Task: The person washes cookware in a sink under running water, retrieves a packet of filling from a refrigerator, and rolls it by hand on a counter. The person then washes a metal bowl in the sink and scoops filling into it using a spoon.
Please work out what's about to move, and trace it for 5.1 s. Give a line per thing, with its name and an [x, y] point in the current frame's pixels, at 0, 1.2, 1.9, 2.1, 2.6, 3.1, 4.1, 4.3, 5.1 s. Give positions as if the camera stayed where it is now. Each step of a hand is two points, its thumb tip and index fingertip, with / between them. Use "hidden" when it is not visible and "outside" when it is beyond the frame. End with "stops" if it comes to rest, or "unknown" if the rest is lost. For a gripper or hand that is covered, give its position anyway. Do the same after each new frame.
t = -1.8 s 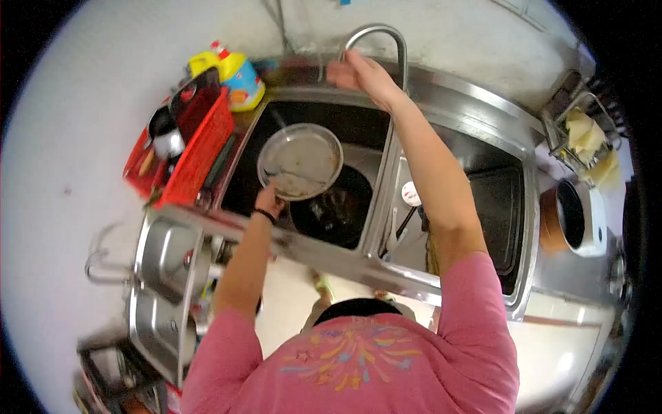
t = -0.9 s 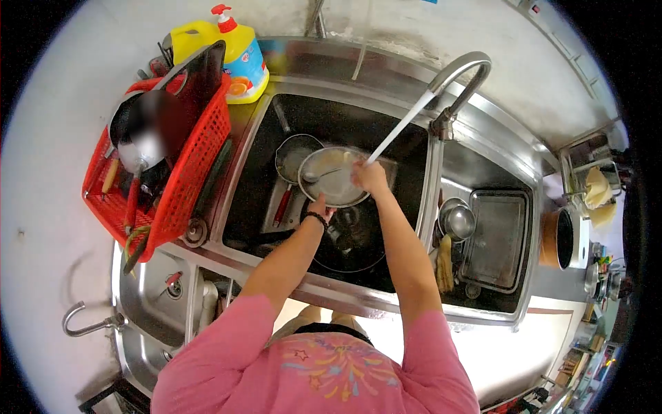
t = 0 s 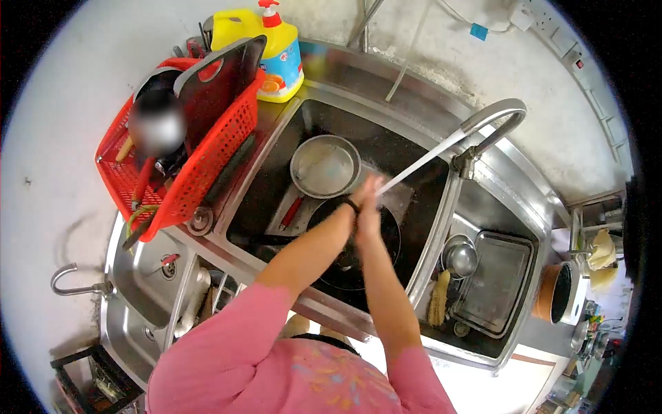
left hand: [385, 186]/[390, 187] [362, 215]/[361, 213] [368, 163]/[367, 166] [367, 170]/[365, 171] [364, 178]/[376, 180] [375, 177]/[376, 187] [373, 201]/[376, 205] [373, 172]/[384, 176] [384, 178]/[385, 184]
right hand: [386, 192]/[370, 193] [357, 188]/[342, 181] [375, 192]/[377, 192] [375, 194]/[374, 197] [376, 169]/[363, 165] [372, 185]/[371, 180] [373, 169]/[363, 166] [376, 177]/[377, 173] [370, 187]/[364, 187]

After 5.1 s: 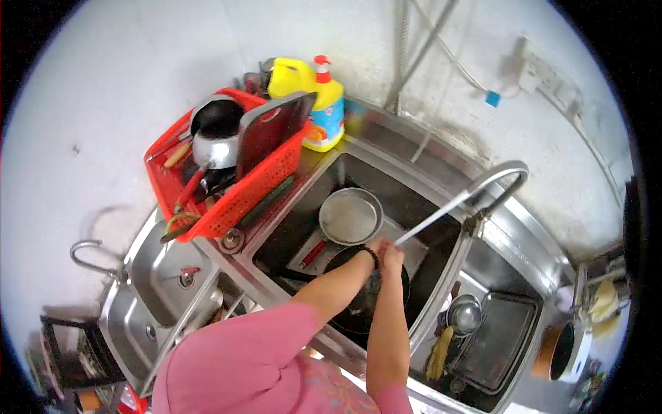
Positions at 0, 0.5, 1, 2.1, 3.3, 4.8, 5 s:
left hand: [402, 234]/[402, 239] [392, 237]/[391, 242] [357, 267]/[363, 259] outside outside unknown
right hand: [388, 240]/[383, 239] [472, 247]/[476, 247] [438, 278]/[443, 274] outside outside unknown

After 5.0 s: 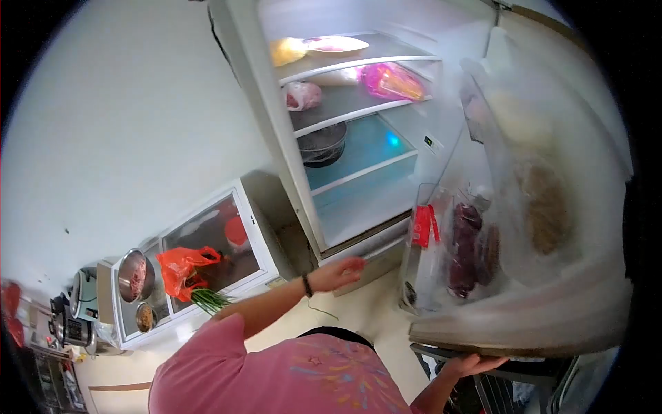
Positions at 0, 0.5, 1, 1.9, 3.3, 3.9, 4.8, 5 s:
upper refrigerator door: [522, 217] [528, 204] [536, 194] [526, 179] hidden hidden hidden hidden
clear plastic bag: hidden hidden hidden [395, 146] outside hidden hidden hidden
log of dark bean paste: hidden hidden hidden [391, 145] outside hidden hidden hidden
left hand: [359, 277]/[364, 264] [356, 83]/[351, 87] [289, 79]/[278, 82] [372, 118]/[393, 127] outside unknown
right hand: [481, 355]/[512, 351] [530, 342]/[539, 341] [537, 353]/[544, 352] [517, 358]/[522, 346] outside unknown

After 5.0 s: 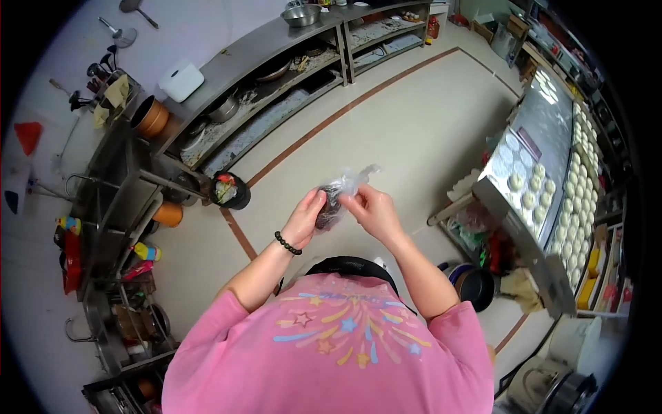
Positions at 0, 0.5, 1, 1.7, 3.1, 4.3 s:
clear plastic bag: [340, 195] [403, 66] [468, 43] [511, 63] [549, 100] [544, 90]
log of dark bean paste: [330, 204] [391, 61] [467, 40] [506, 64] [548, 100] [543, 89]
left hand: [321, 191]/[333, 194] [389, 47]/[398, 57] [467, 35]/[469, 41] [506, 63]/[512, 75] [557, 110]/[553, 108] [554, 102]/[551, 99]
right hand: [347, 197]/[355, 202] [448, 63]/[441, 68] [473, 39]/[474, 40] [526, 65]/[523, 67] [499, 110]/[495, 116] [536, 135]/[542, 143]

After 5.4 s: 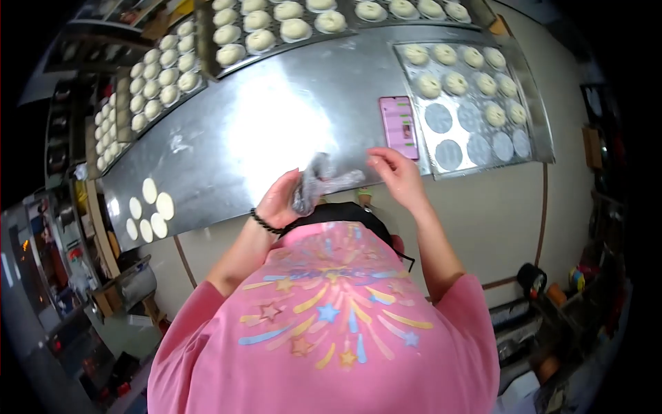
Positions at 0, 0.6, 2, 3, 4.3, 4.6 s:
clear plastic bag: [320, 181] [308, 181] [282, 162] [305, 205] [263, 87] [263, 87]
log of dark bean paste: [308, 188] [304, 177] [280, 157] [315, 182] [240, 158] [235, 151]
left hand: [296, 169]/[318, 168] [287, 165]/[306, 168] [256, 163]/[270, 140] [289, 168]/[313, 173] [196, 151]/[210, 154] [212, 140]/[217, 135]
right hand: [374, 163]/[370, 153] [331, 161]/[325, 146] [303, 157]/[308, 144] [329, 183]/[328, 159] [244, 165]/[244, 153] [233, 134]/[232, 124]

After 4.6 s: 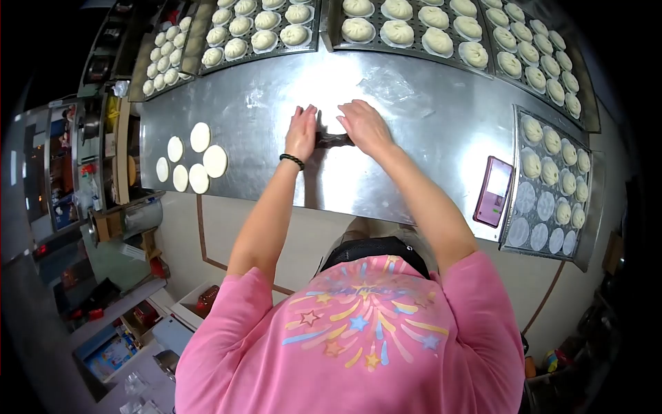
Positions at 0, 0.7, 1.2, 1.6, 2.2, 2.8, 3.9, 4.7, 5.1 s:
log of dark bean paste: [334, 140] [332, 127] [332, 151] [348, 157] [342, 162] [418, 146] [442, 151] [414, 139] [414, 139]
small piece of dark bean paste: hidden hidden hidden hidden hidden hidden [462, 165] [443, 188] [355, 174]
left hand: [312, 117]/[315, 112] [320, 94]/[305, 78] [326, 133]/[317, 114] [356, 152]/[348, 122] [349, 161]/[342, 147] [409, 162]/[408, 137] [453, 163]/[453, 156] [213, 173]/[213, 173] [213, 157]/[209, 153]
right hand: [341, 122]/[342, 109] [321, 91]/[333, 71] [325, 130]/[328, 105] [421, 148]/[408, 130] [415, 197]/[413, 187] [444, 162]/[446, 145] [467, 154]/[462, 157] [449, 167]/[433, 170] [364, 171]/[351, 162]

